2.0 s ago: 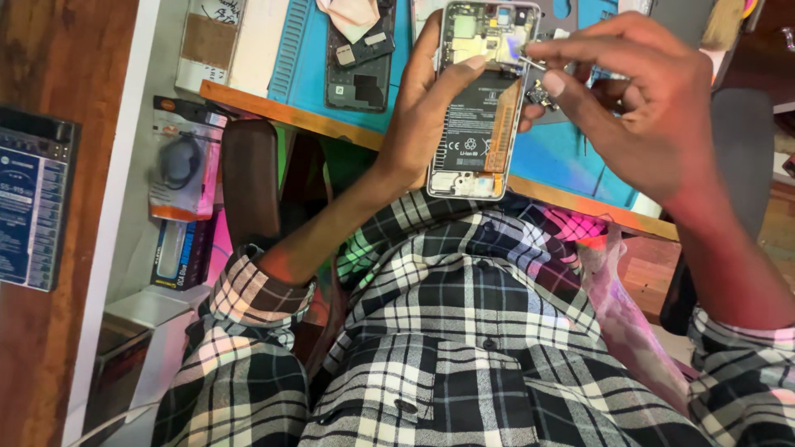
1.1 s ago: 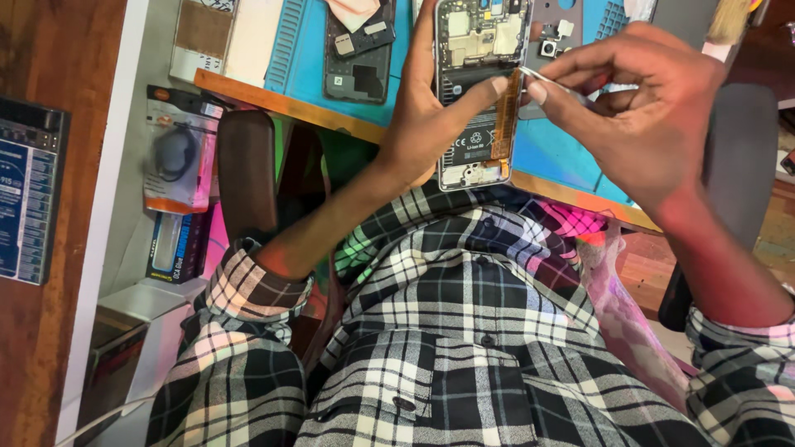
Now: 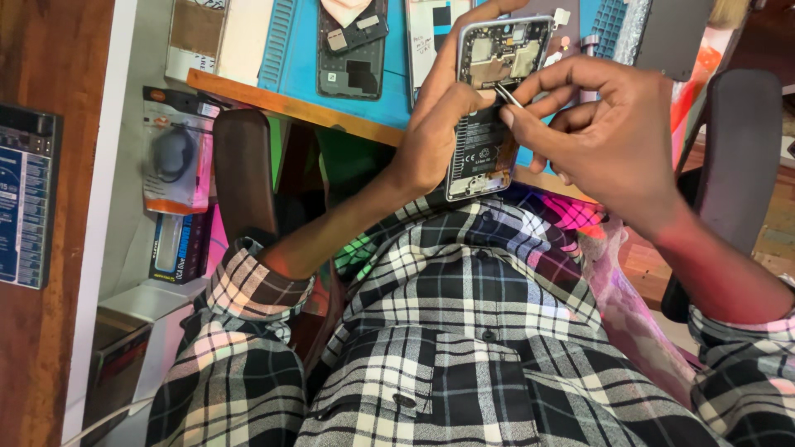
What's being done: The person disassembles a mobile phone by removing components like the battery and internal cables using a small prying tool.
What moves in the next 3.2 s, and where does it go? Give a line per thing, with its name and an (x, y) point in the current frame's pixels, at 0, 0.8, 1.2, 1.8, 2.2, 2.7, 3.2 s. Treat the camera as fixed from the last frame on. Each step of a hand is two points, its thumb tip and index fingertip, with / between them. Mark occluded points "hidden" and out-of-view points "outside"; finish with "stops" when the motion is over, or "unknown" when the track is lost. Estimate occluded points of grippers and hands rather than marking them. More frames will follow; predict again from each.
opened smartphone with exposed battery: (493, 109) (490, 107) (495, 111) (488, 110) (482, 106) (433, 75) (434, 78)
metal tweezers: (514, 103) (505, 96) (513, 103) (537, 112) (554, 113) (602, 20) (576, 21)
phone motherboard with silver shields: (504, 57) (500, 56) (510, 61) (505, 63) (502, 64) (580, 6) hidden
left hand: (478, 94)/(500, 21) (450, 47)/(497, 23) (461, 43)/(512, 26) (457, 37)/(510, 30) (457, 37)/(492, 17) (381, 1)/outside (386, 3)/outside
right hand: (509, 117)/(518, 100) (503, 110)/(516, 96) (511, 111)/(523, 92) (518, 94)/(538, 71) (537, 87)/(532, 61) (609, 41)/(609, 8) (572, 27)/(572, 5)

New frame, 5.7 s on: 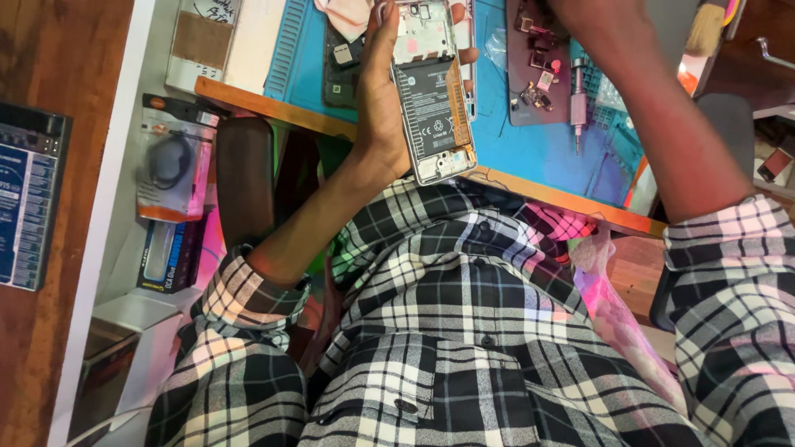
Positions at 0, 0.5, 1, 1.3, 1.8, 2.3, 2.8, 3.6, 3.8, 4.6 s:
opened smartphone with exposed battery: (431, 89) (450, 84) (463, 98) (444, 82) (437, 79) (435, 74) (424, 62) (437, 62) (431, 58) (440, 65)
metal tweezers: hidden hidden (556, 83) (559, 52) (552, 135) (534, 97) (560, 42) (583, 84) (577, 93) (554, 106)
left hand: (385, 17)/outside (382, 15)/(477, 11) (386, 22)/(487, 32) (373, 18)/(451, 14) (353, 25)/(433, 19) (354, 29)/(435, 28) (456, 76)/(466, 75) (495, 102)/(483, 51) (494, 97)/(480, 55) (481, 83)/(483, 57)

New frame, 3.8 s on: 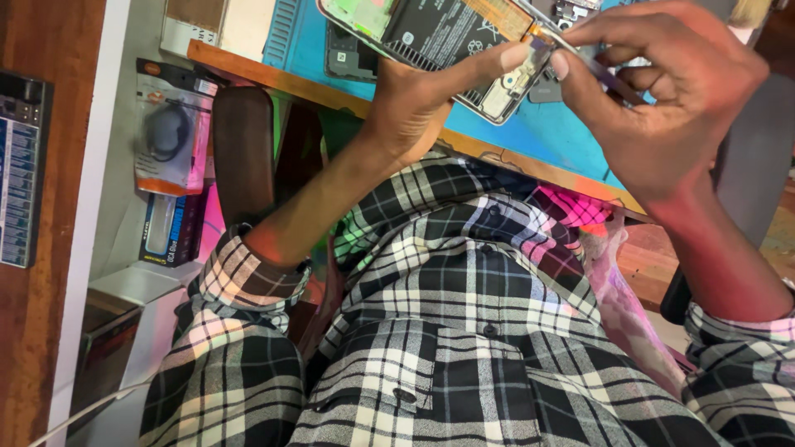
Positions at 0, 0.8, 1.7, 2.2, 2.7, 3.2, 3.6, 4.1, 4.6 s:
metal tweezers: (598, 70) (571, 84) (567, 87) (550, 49) (576, 68) (549, 73) (540, 70) (532, 61) (526, 63)
left hand: (505, 73)/(491, 25) (491, 57)/(495, 28) (488, 57)/(490, 29) (489, 58)/(491, 27) (494, 63)/(497, 26) (485, 58)/(484, 27) (488, 62)/(489, 25) (491, 61)/(494, 21) (493, 65)/(494, 17)
right hand: (564, 56)/(580, 31) (545, 75)/(560, 58) (538, 76)/(552, 62) (543, 64)/(558, 54) (539, 64)/(558, 32) (534, 75)/(548, 59) (532, 75)/(545, 60) (529, 69)/(541, 73) (527, 72)/(542, 89)

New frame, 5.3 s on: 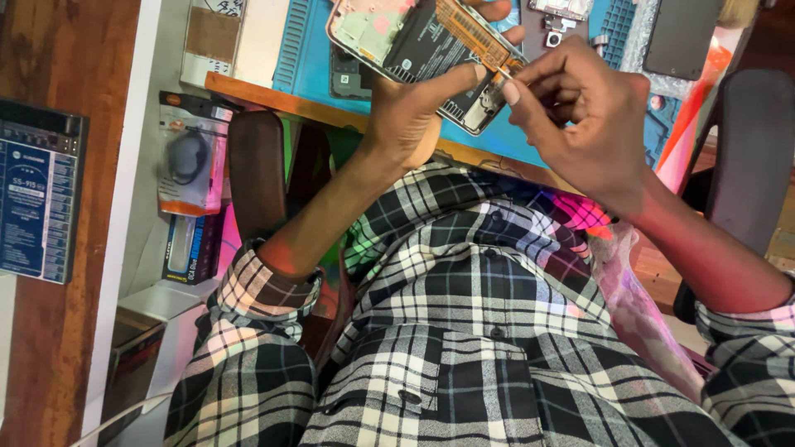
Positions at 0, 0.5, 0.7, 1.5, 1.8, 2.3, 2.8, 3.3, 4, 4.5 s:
opened smartphone with exposed battery: (426, 47) (424, 50) (427, 50) (428, 54) (430, 59) (433, 58) (426, 59) (439, 64) (452, 72) (453, 76)
metal tweezers: (509, 78) (516, 82) (520, 126) (505, 82) (505, 83) (510, 83) (522, 90) (536, 97) (565, 59) (551, 86)
left hand: (477, 74)/(472, 14) (477, 67)/(464, 10) (482, 68)/(471, 19) (471, 51)/(474, 27) (476, 53)/(475, 27) (479, 53)/(479, 28) (477, 51)/(482, 27) (484, 52)/(490, 28) (471, 37)/(495, 41) (457, 43)/(490, 45)
right hand: (514, 87)/(525, 88) (511, 97)/(520, 81) (506, 106)/(517, 94) (505, 98)/(518, 89) (508, 96)/(519, 92) (516, 95)/(531, 96) (520, 93)/(545, 64) (515, 95)/(523, 76) (527, 72)/(532, 79) (514, 86)/(521, 76)

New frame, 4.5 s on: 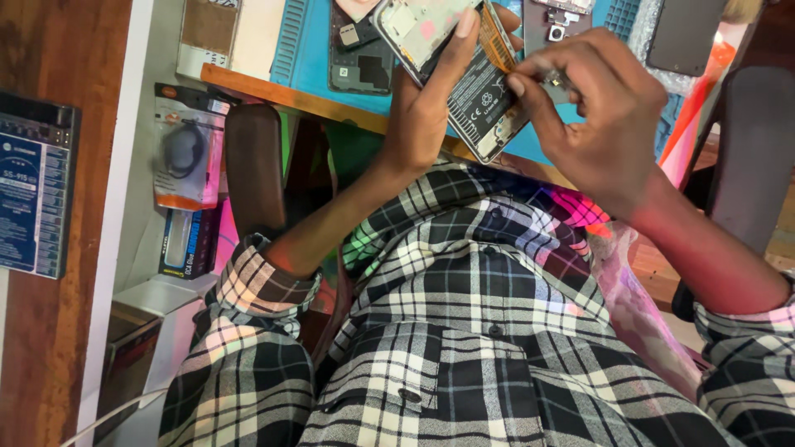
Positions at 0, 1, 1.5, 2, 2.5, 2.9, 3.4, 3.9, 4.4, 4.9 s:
opened smartphone with exposed battery: (456, 68) (485, 82) (485, 83) (457, 67) (463, 65) (454, 64) (470, 68) (470, 66) (450, 59) (454, 57)
metal tweezers: (556, 79) (588, 70) (583, 52) (544, 103) (563, 77) (579, 63) (539, 77) (584, 61) (566, 79) (601, 65)
left hand: (460, 34)/(494, 36) (502, 63)/(516, 54) (511, 68)/(516, 57) (479, 41)/(492, 25) (485, 44)/(492, 33) (472, 41)/(487, 26) (492, 52)/(500, 44) (498, 53)/(502, 43) (499, 50)/(489, 12) (504, 53)/(489, 8)
right hand: (519, 79)/(526, 69) (529, 64)/(544, 52) (547, 42)/(558, 50) (512, 93)/(522, 65) (527, 60)/(541, 62) (530, 59)/(532, 58) (529, 68)/(536, 60) (535, 50)/(539, 59) (515, 74)/(520, 64) (530, 75)/(536, 62)

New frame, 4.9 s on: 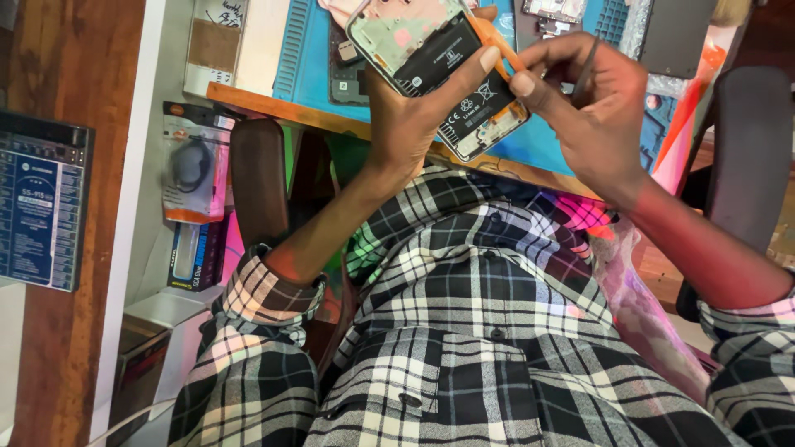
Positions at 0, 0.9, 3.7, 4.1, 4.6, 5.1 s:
opened smartphone with exposed battery: (442, 70) (439, 72) (423, 65) stops
metal tweezers: (584, 72) (557, 99) hidden hidden hidden hidden
black phone screen panel: (677, 35) (677, 35) (670, 33) (656, 32) (652, 28) (648, 23)
left hand: (490, 64)/(474, 22) (487, 66)/(474, 35) (461, 54)/(462, 30) stops
right hand: (516, 84)/(523, 72) (507, 86)/(513, 76) (650, 18)/outside (629, 18)/outside unknown

